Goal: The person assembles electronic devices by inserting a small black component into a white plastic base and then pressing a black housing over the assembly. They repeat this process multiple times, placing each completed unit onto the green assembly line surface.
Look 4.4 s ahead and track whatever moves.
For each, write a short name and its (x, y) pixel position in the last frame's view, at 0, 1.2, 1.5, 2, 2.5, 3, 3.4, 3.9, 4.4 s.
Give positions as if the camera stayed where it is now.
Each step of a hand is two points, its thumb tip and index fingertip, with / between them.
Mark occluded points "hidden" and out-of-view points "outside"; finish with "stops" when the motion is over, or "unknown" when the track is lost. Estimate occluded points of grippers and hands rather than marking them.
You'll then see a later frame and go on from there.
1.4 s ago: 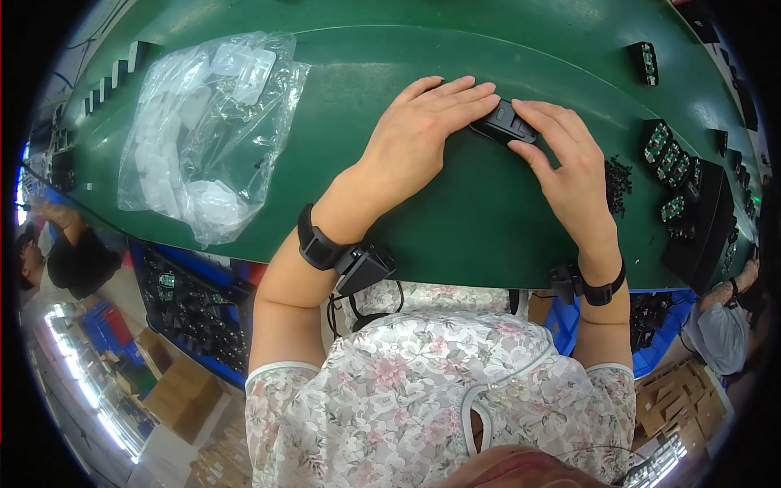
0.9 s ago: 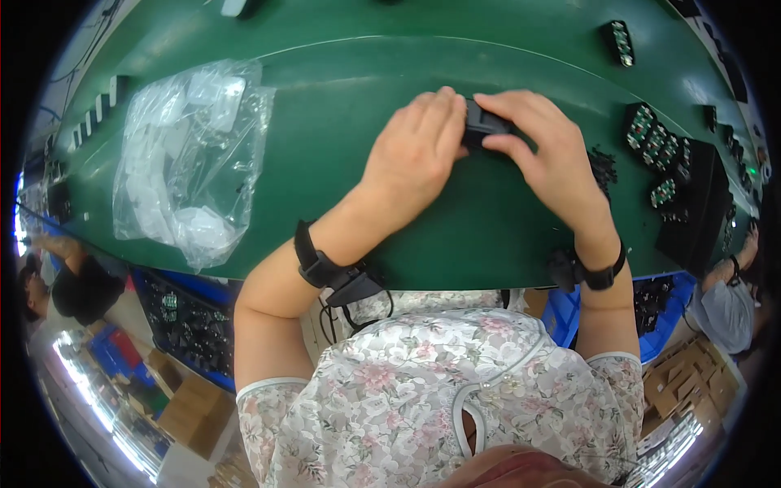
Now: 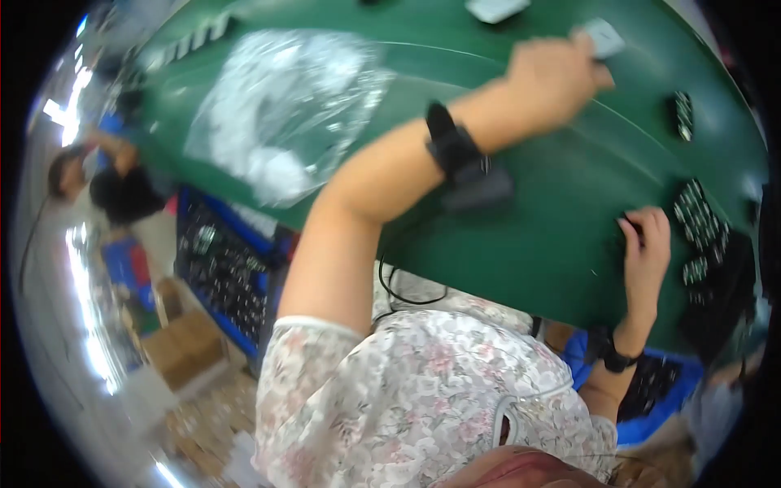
black device with white base: (600, 40) (579, 31) stops
white plastic base: hidden (471, 78) (494, 95) (537, 131) (576, 170) (585, 169) (581, 170) (581, 185) (547, 144)
black housing with circuit board: (680, 116) (680, 116) (680, 116) (680, 116) (680, 116) (680, 116) (680, 116) (680, 116) (670, 88)
small black pin: hidden (629, 152) (621, 155) (604, 163) (584, 172) (575, 172) (567, 173) (567, 183) (546, 137)
left hand: (591, 79)/(563, 55) (463, 100)/(458, 80) (589, 174)/(595, 161) (585, 196)/(578, 188) (571, 187)/(580, 170) (565, 181)/(575, 150) (562, 175)/(571, 153) (564, 183)/(574, 156) (546, 111)/(547, 107)
right hand: (629, 221)/(635, 217) (631, 159)/(627, 152) (619, 152)/(614, 150) (604, 178)/(599, 181) (593, 180)/(597, 174) (585, 181)/(589, 185) (573, 185)/(583, 183) (575, 188)/(587, 181) (666, 80)/(688, 75)

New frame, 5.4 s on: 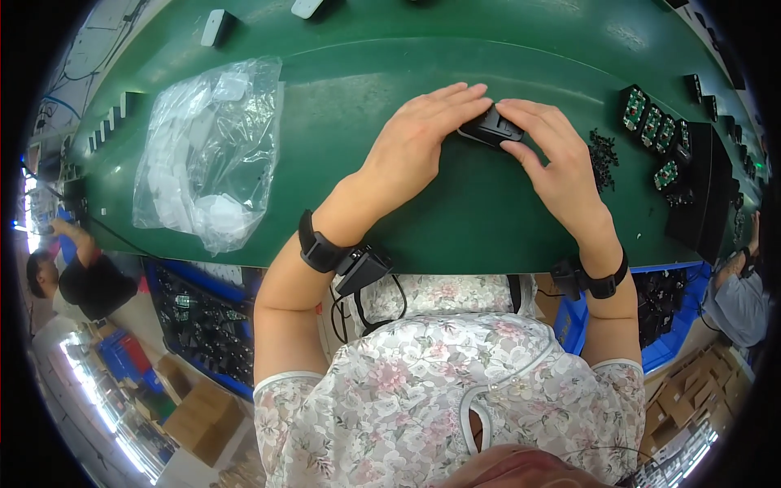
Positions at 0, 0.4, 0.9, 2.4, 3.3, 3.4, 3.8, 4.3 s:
white plastic base: (486, 138) (502, 110) (518, 82) outside stops
black housing with circuit board: (491, 126) (492, 128) (511, 70) hidden hidden hidden hidden hidden
clear plastic bag of white bases: (209, 154) (209, 154) (209, 154) (197, 150) (210, 139) (201, 141) (233, 132) (188, 156)
left hand: (439, 125)/(481, 98) (433, 135)/(484, 108) (488, 87)/(490, 53) (178, 140)/(170, 134) (108, 104)/(110, 109) (81, 119)/(86, 123) (136, 154)/(129, 161) (216, 165)/(198, 163)
right hand: (513, 142)/(505, 106) (511, 144)/(499, 110) (572, 102)/(568, 76) (600, 120)/(596, 111) (569, 111)/(564, 98) (567, 109)/(565, 97) (552, 118)/(554, 115) (568, 119)/(564, 113)

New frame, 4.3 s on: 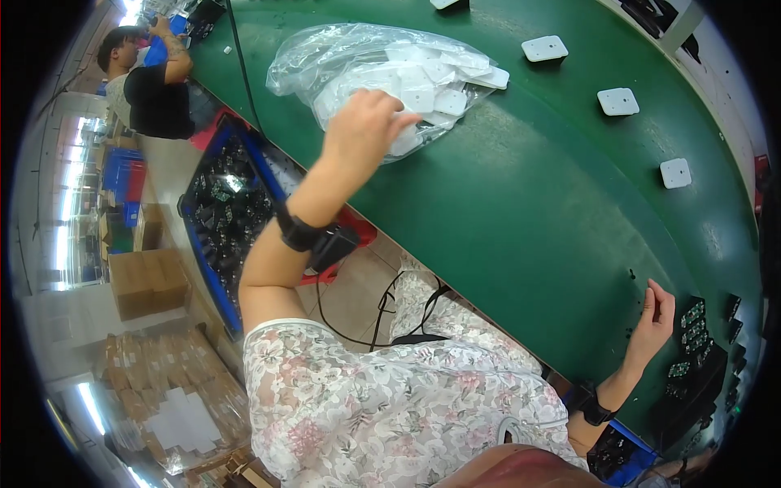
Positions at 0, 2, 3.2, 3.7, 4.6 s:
white plastic base: hidden (627, 261) (633, 262) (634, 247) (617, 227)
small black pin: hidden (612, 263) (617, 260) (622, 239) (602, 215)
left hand: (404, 114)/(388, 98) (603, 265)/(612, 247) (613, 260)/(619, 248) (615, 224)/(617, 211) (600, 243)/(611, 192)
right hand: (651, 288)/(650, 282) (616, 273)/(621, 277) (626, 271)/(639, 270) (624, 250)/(634, 244) (741, 283)/(748, 288)

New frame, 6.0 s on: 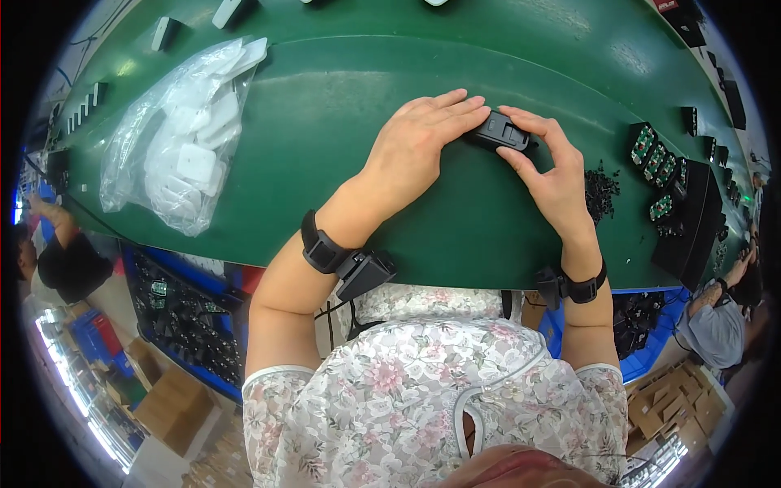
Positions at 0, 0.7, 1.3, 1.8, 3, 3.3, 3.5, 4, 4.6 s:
black housing with circuit board: (500, 131) (521, 118) (520, 18) hidden (538, 17) stops
white plastic base: hidden hidden hidden hidden (489, 137) (531, 177) (531, 177) (528, 177) (496, 128)
small black pin: hidden hidden (508, 146) (516, 140) (522, 130) (515, 134) (512, 135) (557, 106) (495, 139)
left hand: (438, 130)/(483, 108) (486, 130)/(487, 94) outside/(491, 5) (480, 26)/(448, 18) (467, 126)/(474, 103) (501, 140)/(511, 129) (498, 141)/(505, 134) (517, 184)/(522, 143) (477, 134)/(480, 117)
right hand: (507, 149)/(516, 119) (536, 121)/(541, 92) (510, 154)/(514, 143) (533, 145)/(530, 137) (530, 130)/(526, 128) (522, 135)/(519, 136) (521, 143)/(520, 136) (561, 116)/(560, 111) (510, 148)/(514, 146)

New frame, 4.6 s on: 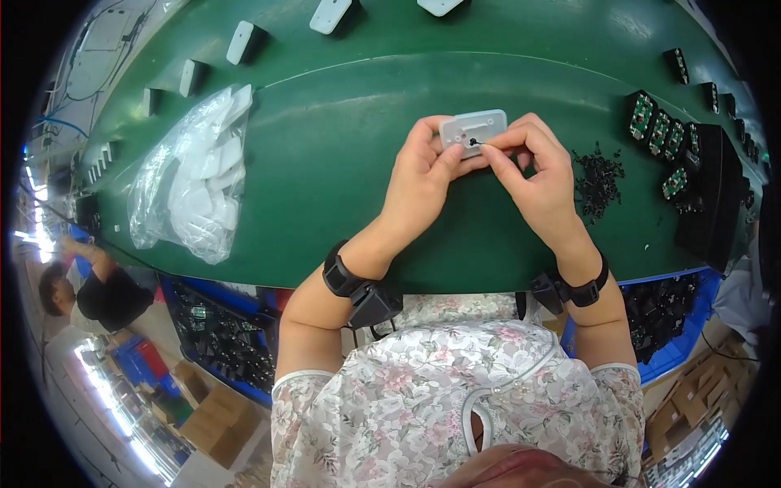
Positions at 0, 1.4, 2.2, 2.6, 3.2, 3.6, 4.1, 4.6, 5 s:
white plastic base: (473, 132) (482, 140) (442, 123) (457, 114) (477, 136) (467, 152) (479, 116) (490, 82) (498, 59)
black housing with circuit board: (639, 115) (639, 115) (621, 138) (624, 135) (565, 95) (472, 132) (477, 137) (479, 133) (481, 41)
small black pin: (473, 143) (465, 139) (429, 113) (447, 108) (477, 129) hidden hidden hidden hidden
left hand: (458, 140)/(460, 122) (446, 133)/(444, 111) (453, 149)/(424, 89) (435, 137)/(440, 92) (450, 144)/(466, 101) (426, 136)/(455, 105) (419, 151)/(463, 120) (441, 155)/(467, 117) (476, 63)/(460, 51)
right hand: (493, 149)/(496, 147) (494, 151)/(509, 128) (606, 118)/(628, 97) (619, 112)/(625, 87) (565, 112)/(575, 80) (488, 144)/(480, 110) (489, 151)/(478, 115) (492, 145)/(480, 110) (590, 94)/(592, 77)

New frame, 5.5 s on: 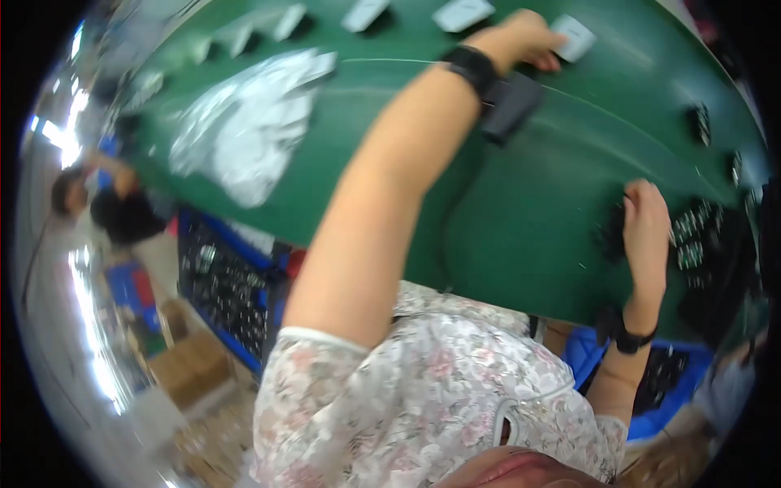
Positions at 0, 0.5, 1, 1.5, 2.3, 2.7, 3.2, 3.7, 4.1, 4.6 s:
black housing with circuit board: (563, 50) (568, 51) (577, 53) (591, 57) stops
white plastic base: hidden hidden (330, 76) (558, 160) (557, 161) (555, 156) (560, 155) (560, 164) (568, 164) (523, 145)
black housing with circuit board: (699, 124) (699, 124) (699, 124) (699, 124) (699, 124) (699, 124) (699, 124) (699, 124) (699, 124) (686, 100)
small black pin: hidden (639, 177) (584, 166) (565, 160) (559, 175) (558, 166) (552, 163) (554, 166) (560, 160) (525, 136)
left hand: (562, 42)/(546, 55) (326, 109)/(326, 90) (335, 89)/(334, 72) (554, 162)/(566, 153) (543, 173)/(556, 154) (543, 165)/(541, 146) (545, 167)/(543, 157) (548, 163)/(545, 157) (549, 156)/(553, 142) (530, 127)/(526, 107)
right hand: (630, 197)/(634, 189) (643, 177)/(643, 176) (591, 165)/(593, 156) (575, 163)/(583, 145) (570, 180)/(573, 180) (567, 173)/(572, 173) (563, 168)/(569, 172) (572, 167)/(585, 156) (564, 170)/(575, 164) (681, 102)/(702, 96)

